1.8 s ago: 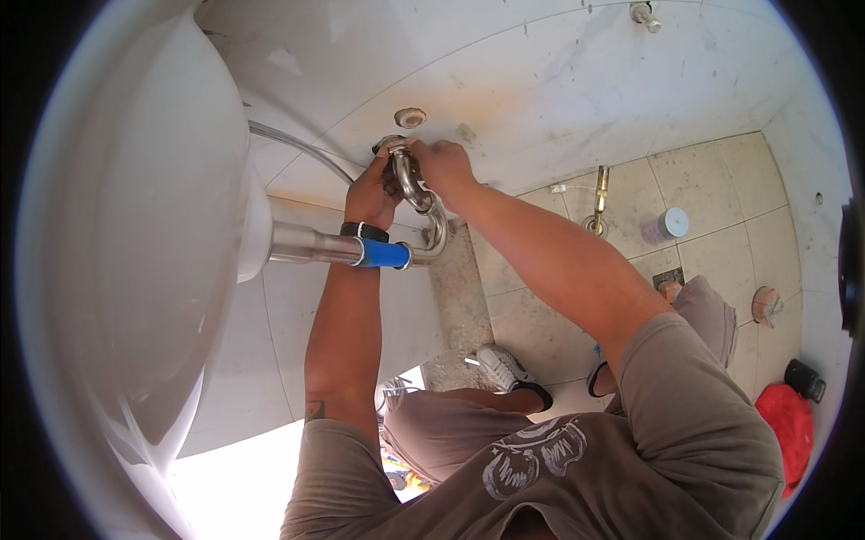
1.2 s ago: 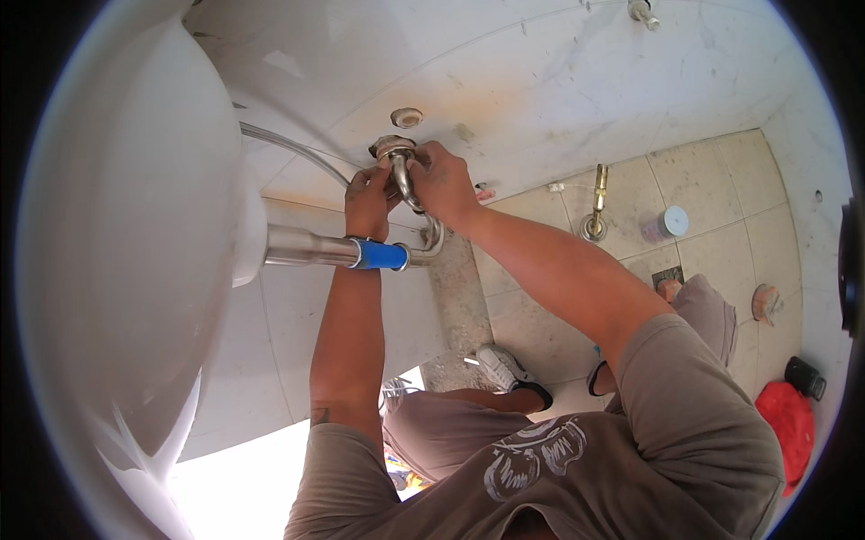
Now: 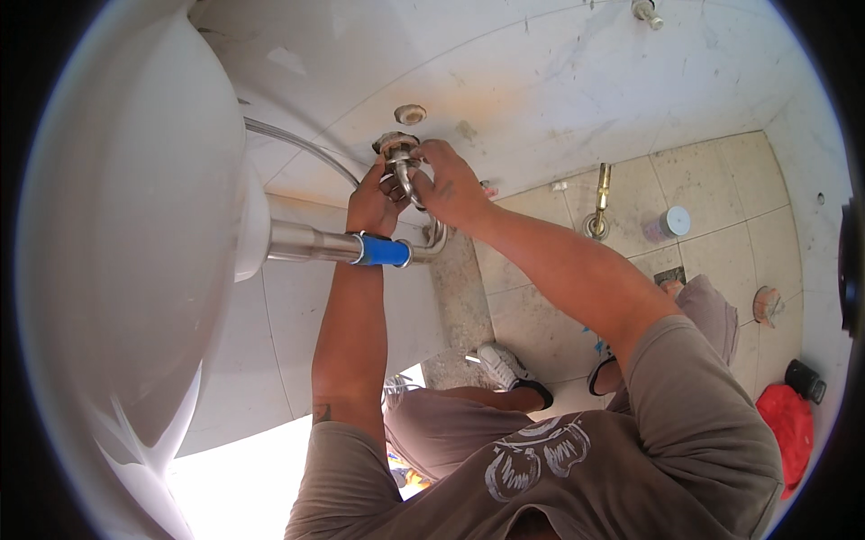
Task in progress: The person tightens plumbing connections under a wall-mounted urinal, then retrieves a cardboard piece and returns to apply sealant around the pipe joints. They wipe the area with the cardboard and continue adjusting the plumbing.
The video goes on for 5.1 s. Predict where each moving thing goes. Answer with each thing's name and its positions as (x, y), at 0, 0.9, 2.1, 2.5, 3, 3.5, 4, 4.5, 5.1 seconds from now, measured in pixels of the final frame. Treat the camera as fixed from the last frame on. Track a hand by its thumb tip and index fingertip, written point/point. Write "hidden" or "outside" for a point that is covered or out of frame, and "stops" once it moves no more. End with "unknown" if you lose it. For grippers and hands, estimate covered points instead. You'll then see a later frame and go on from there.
round chrome pipe flange: (397, 177) (416, 199) stops
left hand: (380, 161)/(397, 164) (389, 162)/(386, 165) (389, 156)/(394, 161) (392, 157)/(398, 162) (389, 158)/(384, 162) (389, 158)/(381, 161) (382, 297)/(382, 282) (525, 396)/(466, 338) (537, 405)/(575, 350)
right hand: (415, 173)/(417, 153) (416, 161)/(423, 161) (414, 154)/(422, 163) (415, 158)/(420, 166) (420, 153)/(427, 160) (422, 157)/(430, 160) (549, 251)/(551, 254) (503, 379)/(469, 336) (500, 254)/(511, 202)

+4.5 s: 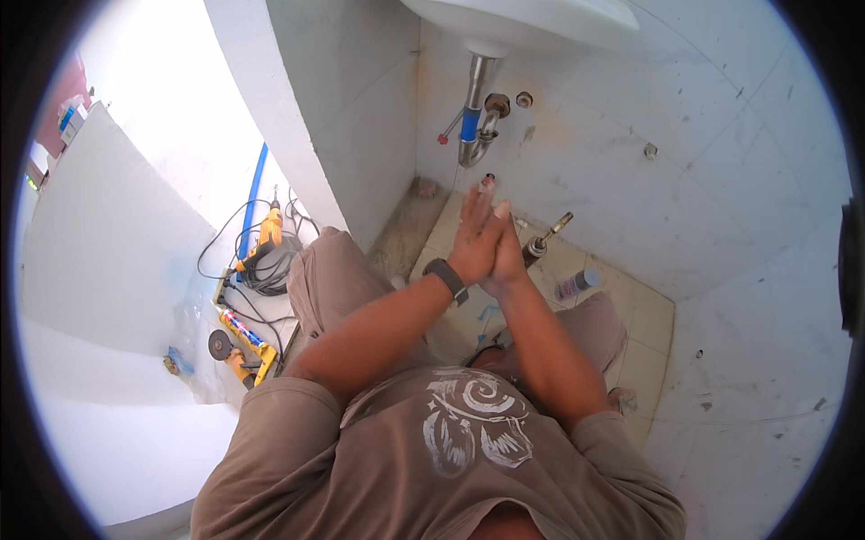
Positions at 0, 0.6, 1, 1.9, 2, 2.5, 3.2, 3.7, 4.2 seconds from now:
left hand: (514, 221)/(490, 182) (531, 215)/(535, 237) (495, 255)/(491, 238) (512, 260)/(511, 251) (510, 261)/(510, 251) (503, 251)/(503, 250) (465, 190)/(474, 181) (489, 179)/(507, 195) (473, 239)/(474, 191)
right hand: (507, 204)/(474, 197) (532, 166)/(543, 161) (508, 112)/(511, 109) (512, 117)/(507, 116) (508, 117)/(501, 115) (506, 112)/(504, 105) (478, 209)/(452, 206) (489, 197)/(490, 189) (475, 176)/(430, 190)

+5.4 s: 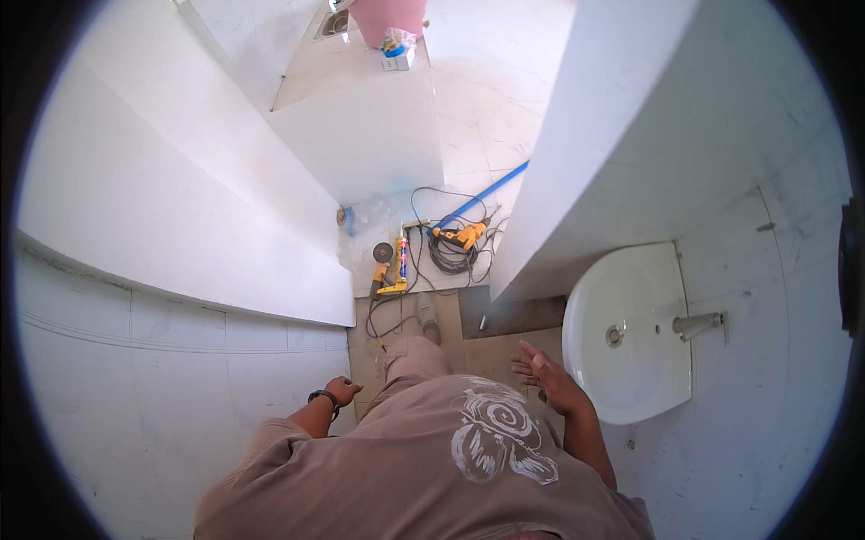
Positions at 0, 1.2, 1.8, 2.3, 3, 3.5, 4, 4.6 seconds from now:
left hand: (359, 386)/(346, 383) (316, 236)/(315, 242) (390, 179)/(379, 186) (450, 120)/(446, 129) (500, 28)/(495, 34) (489, 63)/(485, 71) (459, 15)/(455, 22) outside
right hand: (538, 358)/(524, 348) (522, 188)/(526, 195) (514, 131)/(525, 141) (521, 36)/(528, 41) (593, 90)/(597, 98) (589, 42)/(592, 48) (537, 19)/(540, 23) outside

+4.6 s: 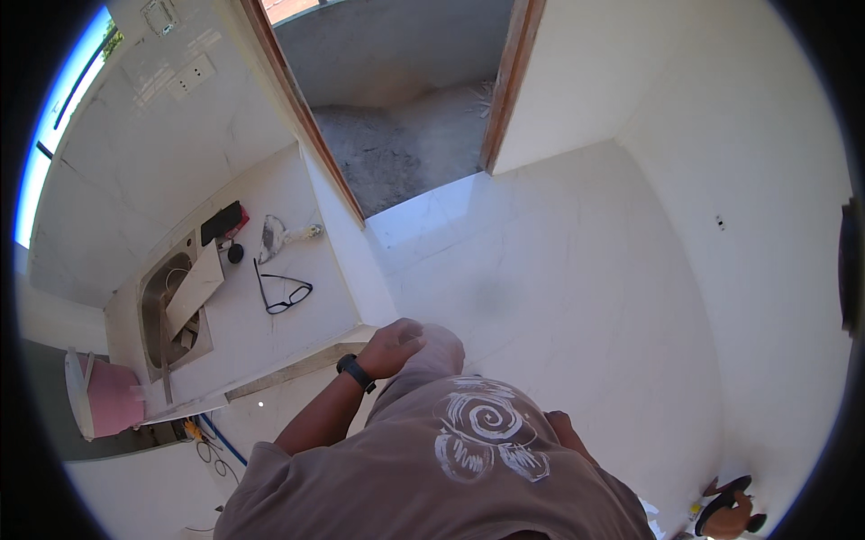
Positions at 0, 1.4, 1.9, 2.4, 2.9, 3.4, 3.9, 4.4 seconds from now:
left hand: (422, 343)/(419, 331) (407, 44)/(405, 48) (440, 19)/(439, 24) (467, 37)/(462, 39) (493, 53)/(490, 56) (588, 31)/(585, 33) (586, 47)/(582, 47) (625, 42)/(622, 43)
right hand: (543, 419)/(546, 418) (514, 148)/(516, 158) (493, 123)/(491, 131) (522, 113)/(518, 120) (597, 72)/(600, 81) (604, 88)/(605, 93) (648, 82)/(649, 88) (659, 81)/(659, 86)

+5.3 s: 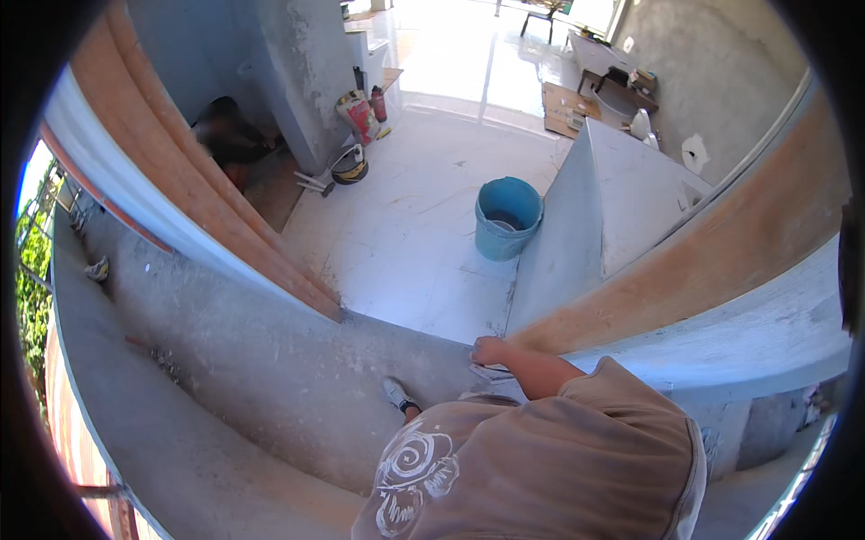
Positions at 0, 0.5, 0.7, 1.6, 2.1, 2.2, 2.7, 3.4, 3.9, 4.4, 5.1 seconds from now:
left hand: (389, 478)/(387, 478) (332, 296)/(331, 298) (341, 251)/(338, 257) (363, 104)/(360, 110) (397, 100)/(392, 105) (407, 97)/(402, 102) (474, 45)/(470, 49) (528, 31)/(524, 35) (546, 48)/(542, 51) (548, 81)/(544, 81) (556, 81)/(553, 82)
right hand: (474, 360)/(480, 354) (494, 359)/(502, 363) (482, 339)/(492, 350) (493, 167)/(495, 180) (533, 119)/(539, 129) (543, 107)/(549, 116) (553, 88)/(554, 97) (587, 63)/(591, 70) (572, 60)/(574, 66) (560, 86)/(561, 87) (556, 84)/(557, 87)

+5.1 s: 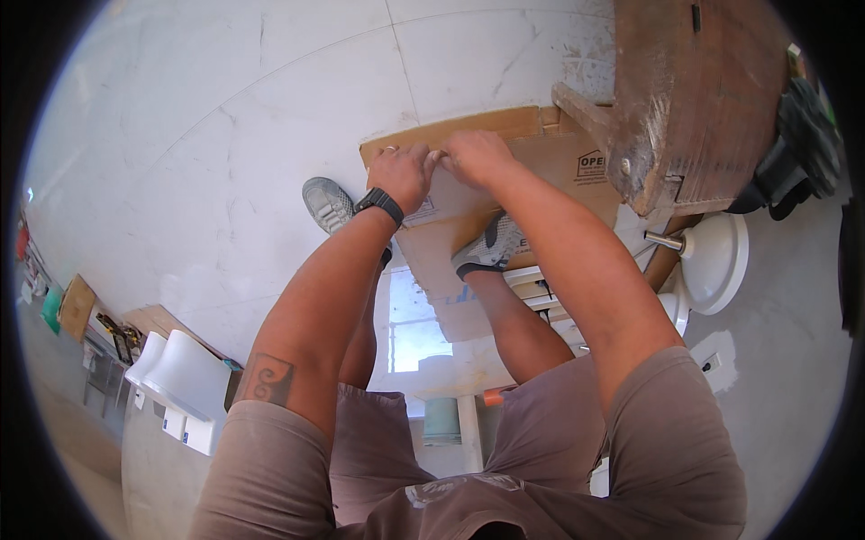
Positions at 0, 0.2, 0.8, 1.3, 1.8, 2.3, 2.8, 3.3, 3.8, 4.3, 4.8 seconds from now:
brown cardboard piece: (459, 173) (460, 170) (462, 167) (487, 233) (477, 249) (472, 254) (469, 258) (471, 261) (485, 262) (488, 238) (494, 223)
left hand: (436, 155)/(423, 162) (434, 149)/(421, 155) (448, 140)/(433, 141) (439, 277)/(448, 247) (441, 310)/(445, 269) (404, 257)/(404, 261) (407, 265)/(408, 266) (402, 268)/(402, 273) (412, 266)/(408, 277) (510, 274)/(501, 244) (464, 267)/(444, 263)
right hand: (442, 162)/(450, 156) (445, 158)/(451, 152) (463, 149)/(463, 145) (491, 258)/(505, 248) (543, 207)/(541, 207) (537, 204)/(543, 208) (524, 220)/(533, 214) (521, 199)/(529, 204) (537, 228)/(538, 233) (556, 255)/(551, 249) (509, 237)/(504, 242)

